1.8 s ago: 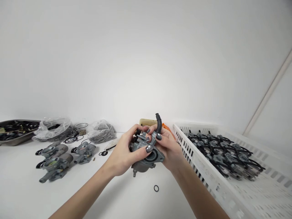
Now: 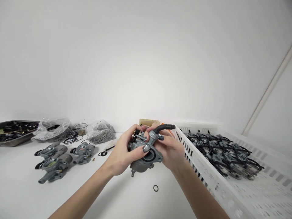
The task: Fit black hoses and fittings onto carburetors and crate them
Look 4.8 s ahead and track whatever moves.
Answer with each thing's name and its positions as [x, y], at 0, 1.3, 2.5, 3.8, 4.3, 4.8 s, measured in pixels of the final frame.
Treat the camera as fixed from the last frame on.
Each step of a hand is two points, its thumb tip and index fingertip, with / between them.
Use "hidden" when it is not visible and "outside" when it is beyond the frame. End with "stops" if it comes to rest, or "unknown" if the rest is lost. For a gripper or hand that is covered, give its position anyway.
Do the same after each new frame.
grey metal carburetor: [144, 153] [145, 152] [136, 130] [134, 133] [134, 131] [154, 158]
carburetor cap with black elbow fitting: [160, 128] [158, 125] [157, 128] [160, 134] [158, 128] [169, 128]
left hand: [150, 146]/[145, 138] [150, 142]/[145, 139] [138, 133]/[138, 123] [134, 137]/[137, 134] [139, 135]/[131, 120] [164, 157]/[156, 138]
right hand: [158, 136]/[149, 133] [154, 133]/[148, 131] [156, 128]/[143, 115] [156, 136]/[149, 129] [155, 131]/[147, 116] [168, 131]/[160, 130]

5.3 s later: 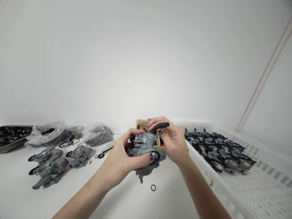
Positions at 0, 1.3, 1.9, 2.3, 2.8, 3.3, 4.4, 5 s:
grey metal carburetor: [145, 152] [133, 139] [133, 137] [138, 140] [138, 141] [139, 141] hidden [142, 156]
carburetor cap with black elbow fitting: [158, 127] [148, 127] [148, 127] [155, 129] [154, 131] [143, 119] [151, 126] [152, 126]
left hand: [156, 154]/[145, 135] [135, 144]/[130, 125] [141, 144]/[131, 124] [147, 147]/[137, 127] [146, 150]/[138, 130] [141, 131]/[140, 131] unknown
right hand: [158, 125]/[148, 133] [161, 129]/[148, 131] [159, 128]/[146, 128] [158, 130]/[152, 129] [160, 132]/[151, 133] [154, 123]/[151, 116] [151, 126]/[145, 132] [151, 127]/[145, 131]

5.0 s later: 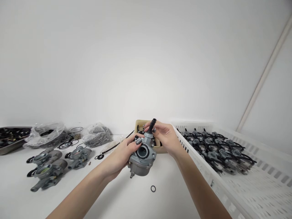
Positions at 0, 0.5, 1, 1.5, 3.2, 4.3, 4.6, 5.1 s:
grey metal carburetor: [141, 156] [142, 151] [136, 137] [144, 139] [140, 187] [135, 180] stops
carburetor cap with black elbow fitting: [151, 126] [149, 124] [135, 118] [149, 117] [135, 160] hidden hidden hidden
long black rubber hose: [115, 146] [115, 146] [115, 146] hidden hidden [136, 160] [135, 172] [130, 178]
left hand: [145, 139]/[148, 139] [143, 135]/[147, 137] [140, 131]/[133, 127] [134, 127]/[134, 123] [131, 133]/[132, 134] [142, 145]/[145, 152] [145, 144]/[147, 149] [144, 143]/[150, 151]
right hand: [151, 127]/[145, 131] [154, 122]/[143, 122] [135, 151]/[136, 122] [147, 149]/[139, 127] [138, 166]/[146, 162] [142, 143]/[135, 144] [140, 141]/[136, 142] [143, 140]/[138, 141]

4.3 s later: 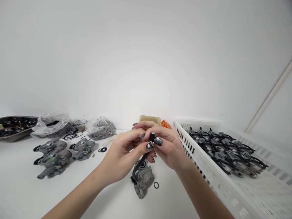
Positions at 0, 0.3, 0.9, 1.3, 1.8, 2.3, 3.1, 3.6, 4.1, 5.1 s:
long black rubber hose: [144, 158] [142, 171] [137, 178] [135, 178] [125, 179] [125, 180] [131, 177] [136, 173] [136, 172] [135, 178]
left hand: [151, 142]/[153, 149] [154, 141]/[156, 147] [154, 140]/[160, 149] [154, 141]/[158, 151] [155, 145]/[157, 155] [156, 146]/[156, 157] [153, 146]/[163, 156] [153, 148]/[159, 163] [151, 146]/[163, 149] [148, 149]/[168, 142]
right hand: [151, 140]/[144, 141] [148, 138]/[144, 138] [152, 136]/[146, 137] [151, 138]/[149, 138] [153, 139]/[149, 142] [154, 140]/[150, 144] [155, 140]/[153, 141] [156, 142]/[153, 144] [155, 139]/[152, 140] [155, 145]/[148, 141]

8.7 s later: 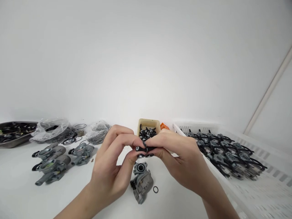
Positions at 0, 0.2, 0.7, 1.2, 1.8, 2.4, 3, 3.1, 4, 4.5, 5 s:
long black rubber hose: [150, 148] [151, 148] [144, 146] [146, 148] [157, 144] [147, 146] [159, 139] [159, 140] [147, 144] [146, 151] [141, 152]
small metal hose clip: [146, 148] [142, 148] hidden hidden hidden hidden [147, 136] [147, 136] [145, 143] [143, 150] [142, 148]
left hand: [132, 146]/[143, 146] [129, 145]/[138, 147] [138, 142]/[142, 139] [143, 146]/[151, 145] [141, 144]/[146, 147] [141, 145]/[148, 148] [134, 138]/[144, 133] [134, 139]/[145, 132] [134, 143]/[141, 147] [135, 146]/[138, 159] [136, 146]/[134, 160]
right hand: [150, 147]/[143, 152] [148, 151]/[139, 151] [147, 149]/[142, 150] [146, 144]/[144, 151] [154, 140]/[147, 149] [161, 146]/[150, 153] [156, 143]/[149, 140] [156, 145]/[148, 140] [149, 142]/[144, 151] [148, 151]/[144, 163] [149, 149]/[144, 160]

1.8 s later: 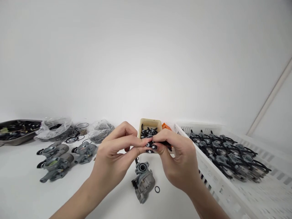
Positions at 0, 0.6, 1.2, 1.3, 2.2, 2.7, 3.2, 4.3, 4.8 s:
long black rubber hose: [161, 144] [151, 146] [163, 139] [163, 140] [151, 144] [150, 151] [145, 152] [149, 150] [155, 153]
small metal hose clip: hidden hidden [151, 136] [151, 136] [149, 143] [147, 150] [146, 147] [149, 149] [151, 144]
left hand: [145, 144]/[150, 147] [145, 145]/[152, 148] [138, 138]/[148, 133] [138, 139]/[149, 132] [139, 142]/[145, 147] [140, 146]/[142, 158] [140, 146]/[138, 159] [141, 139]/[142, 157] [149, 148]/[146, 144]
right hand: [157, 140]/[151, 149] [165, 146]/[154, 153] [160, 143]/[153, 140] [161, 145]/[152, 140] [153, 142]/[147, 150] [152, 151]/[148, 163] [153, 148]/[148, 159] [152, 149]/[153, 164] [150, 146]/[152, 161]

